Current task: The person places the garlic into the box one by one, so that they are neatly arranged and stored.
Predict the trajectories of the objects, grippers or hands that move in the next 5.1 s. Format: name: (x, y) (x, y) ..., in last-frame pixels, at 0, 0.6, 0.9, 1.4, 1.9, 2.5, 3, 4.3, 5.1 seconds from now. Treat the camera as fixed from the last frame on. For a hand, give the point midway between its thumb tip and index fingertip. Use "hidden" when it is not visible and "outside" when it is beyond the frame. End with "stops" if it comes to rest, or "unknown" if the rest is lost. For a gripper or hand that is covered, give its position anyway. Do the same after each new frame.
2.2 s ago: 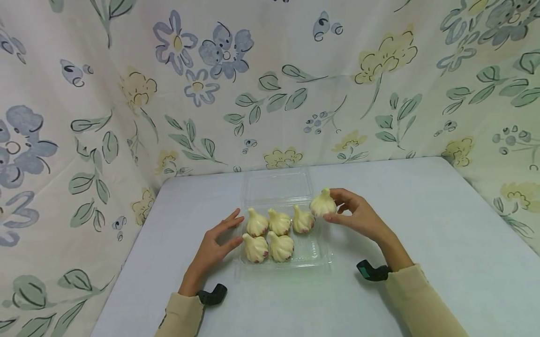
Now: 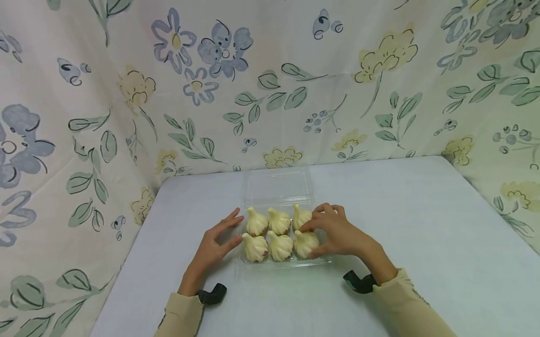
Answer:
right hand: (304, 248) (303, 248) (303, 248) (303, 240) (308, 216) (320, 205) (322, 195) (312, 184) (309, 182)

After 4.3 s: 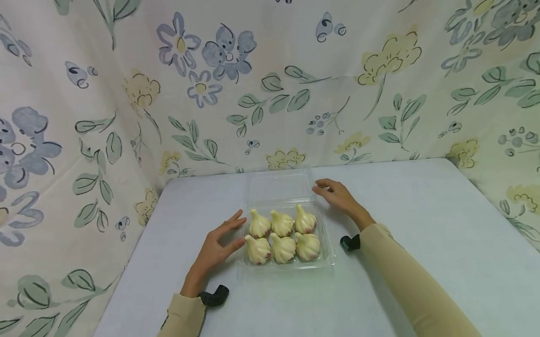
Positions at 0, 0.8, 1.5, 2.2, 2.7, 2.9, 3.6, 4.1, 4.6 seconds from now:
right hand: (314, 185) (312, 184) (311, 178) (311, 173) (313, 174) (313, 174) (316, 179) (319, 187) (322, 196)

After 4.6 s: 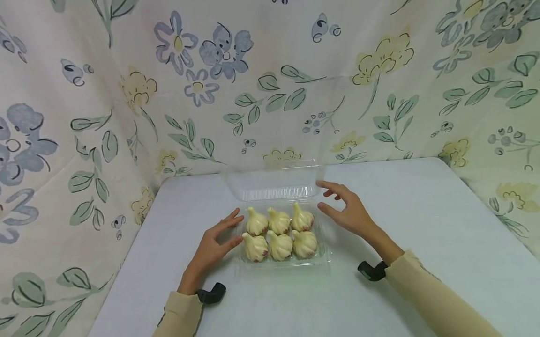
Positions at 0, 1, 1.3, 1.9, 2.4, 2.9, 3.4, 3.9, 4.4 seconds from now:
clear plastic clamshell box: (280, 224) (281, 230) (281, 231) (281, 232) (281, 232) (281, 231) (282, 223) (281, 218) (281, 210)
right hand: (317, 194) (322, 209) (323, 212) (324, 218) (323, 220) (320, 229) (320, 222) (319, 216) (317, 209)

